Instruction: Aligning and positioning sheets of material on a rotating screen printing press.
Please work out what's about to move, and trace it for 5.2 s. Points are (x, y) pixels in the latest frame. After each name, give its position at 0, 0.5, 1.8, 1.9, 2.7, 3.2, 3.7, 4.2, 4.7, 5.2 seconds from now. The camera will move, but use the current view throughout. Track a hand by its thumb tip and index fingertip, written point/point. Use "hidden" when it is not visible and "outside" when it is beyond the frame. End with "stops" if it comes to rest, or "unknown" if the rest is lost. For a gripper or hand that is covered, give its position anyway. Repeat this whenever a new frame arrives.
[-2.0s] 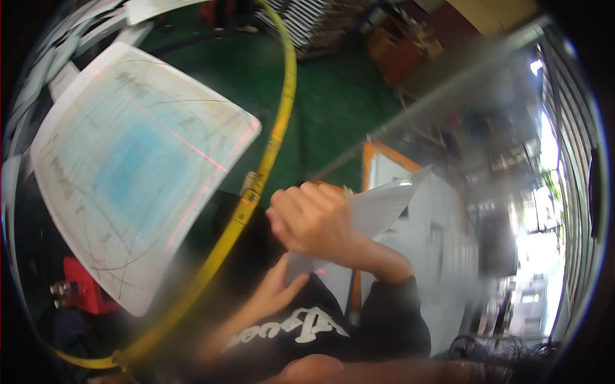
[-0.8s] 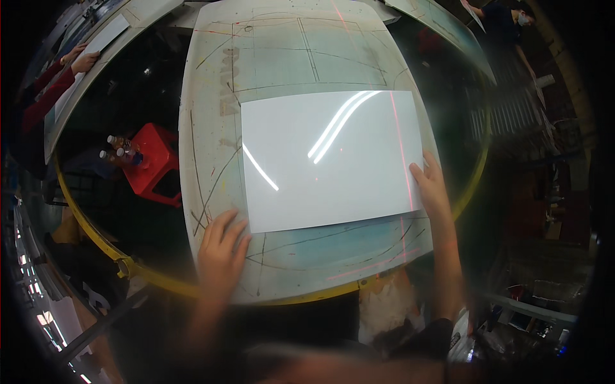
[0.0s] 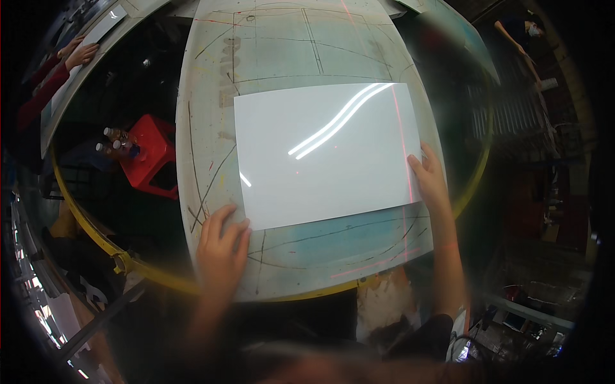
glossy white sheet: (329, 154) (327, 155) (319, 157) (317, 157) (315, 158) (307, 142) (61, 98) stops
glossy white sheet: hidden hidden hidden hidden hidden hidden outside outside outside (438, 375)
left hand: (245, 233)/(243, 225) (245, 232)/(243, 226) (242, 232)/(241, 227) (242, 232)/(240, 226) (238, 232)/(237, 226) (234, 223)/(233, 214) (283, 280)/(301, 276) (325, 314)/(342, 311) (327, 318)/(346, 318) (353, 351)/(363, 337)
right hand: (409, 155)/(411, 139) (407, 155)/(409, 140) (401, 159)/(410, 139) (399, 159)/(408, 139) (398, 161)/(406, 141) (387, 152)/(394, 128) (413, 315)/(424, 303) (383, 351)/(398, 343) (394, 356)/(402, 353) (385, 343)/(401, 337)

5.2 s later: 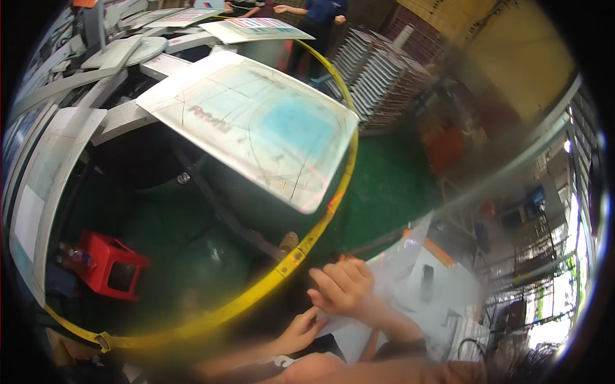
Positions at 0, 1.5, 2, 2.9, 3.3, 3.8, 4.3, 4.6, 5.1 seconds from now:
glossy white sheet: (384, 278) (198, 174) (197, 176) (196, 178) (197, 179) (200, 182) stops
left hand: (323, 326)/(326, 312) (174, 263)/(169, 255) stops
right hand: (313, 285)/(318, 270) (265, 153)/(264, 143) (263, 153)/(263, 142) (262, 153)/(261, 141) (260, 155)/(260, 142) (261, 160)/(259, 144) (258, 161)/(258, 146) stops

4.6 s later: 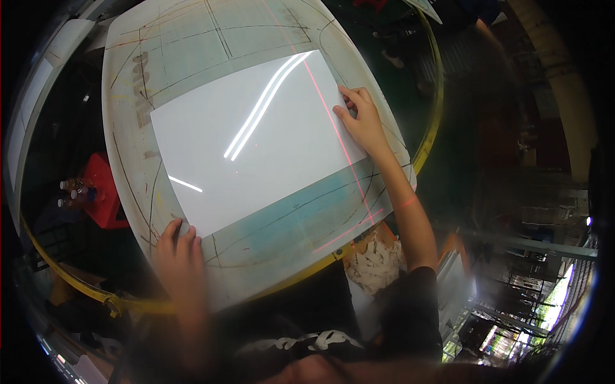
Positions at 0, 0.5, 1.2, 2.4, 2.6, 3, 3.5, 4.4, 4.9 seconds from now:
glossy white sheet: (257, 141) (256, 141) (249, 105) hidden hidden hidden hidden hidden hidden
glossy white sheet: hidden hidden hidden (406, 348) (407, 350) (409, 350) (407, 368) (282, 144) (267, 130)
left hand: (192, 242)/(188, 232) (196, 241)/(192, 232) (169, 138)/(173, 114) (241, 234)/(280, 215) (255, 248)/(295, 235) (269, 252)/(308, 237) (321, 310)/(343, 300) (199, 196)/(189, 168) (195, 244)/(189, 233)
right hand: (335, 109)/(339, 89) (334, 109)/(333, 87) (420, 296)/(433, 278) (389, 315)/(398, 300) (391, 312)/(397, 301) (396, 311)/(401, 301) (415, 337)/(417, 340) (391, 159)/(388, 134) (359, 127)/(354, 113)

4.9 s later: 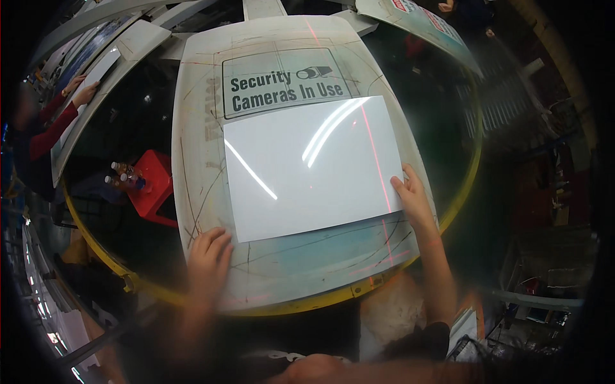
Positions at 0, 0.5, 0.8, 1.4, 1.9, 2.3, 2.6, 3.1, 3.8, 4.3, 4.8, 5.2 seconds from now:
glossy white sheet: (312, 168) (305, 170) (305, 170) (303, 172) (304, 172) (303, 172) (303, 171) (303, 174) (301, 174) stops
right hand: (392, 177)/(390, 165) (386, 177)/(385, 165) (385, 175)/(385, 163) (384, 176)/(384, 163) (383, 176)/(387, 158) (383, 177)/(387, 159) (384, 177)/(387, 159) (383, 178)/(387, 159) stops

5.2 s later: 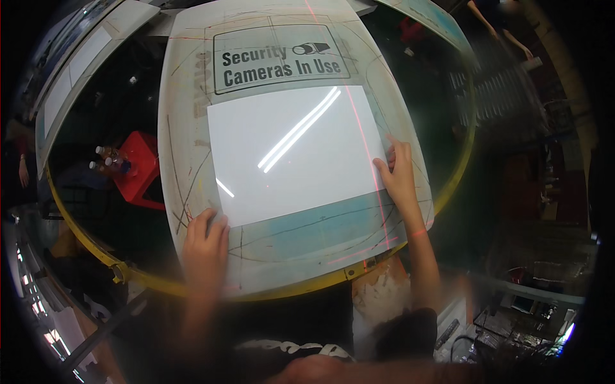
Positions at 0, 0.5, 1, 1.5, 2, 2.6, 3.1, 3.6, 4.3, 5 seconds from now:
glossy white sheet: (295, 155) (50, 124) stops
glossy white sheet: hidden hidden (394, 383) outside outside (395, 383) (406, 344) (335, 164) (300, 152) (297, 153)
left hand: (225, 230)/(222, 221) (220, 235)/(219, 216) (291, 277)/(303, 262) (309, 303)/(325, 291) (314, 309)/(331, 300) (328, 321)/(346, 312) (354, 332)/(358, 318) (245, 180)/(244, 165) (226, 232)/(223, 218) (225, 233)/(222, 225)
right hand: (377, 162)/(384, 142) (401, 224)/(412, 200) (390, 349)/(402, 338) (392, 350)/(405, 339) (393, 350)/(406, 341) (409, 355)/(413, 355) (446, 335)/(477, 324) (423, 177)/(424, 164) (384, 138)/(384, 131) (382, 138)/(382, 129)

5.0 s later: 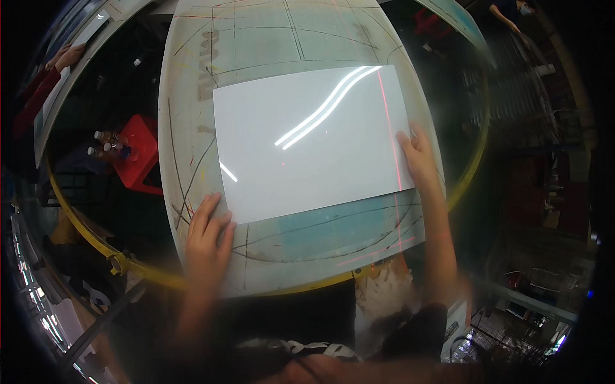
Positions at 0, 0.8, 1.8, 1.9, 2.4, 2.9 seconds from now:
left hand: (229, 227)/(226, 219) (226, 225)/(224, 218) (221, 222)/(221, 217) (221, 222)/(220, 217) (223, 219)/(222, 212) (249, 254)/(251, 231)
right hand: (399, 132)/(399, 122) (391, 135)/(399, 118) (387, 137)/(396, 120) (387, 137)/(396, 120) (384, 132)/(391, 110) (428, 251)/(434, 236)

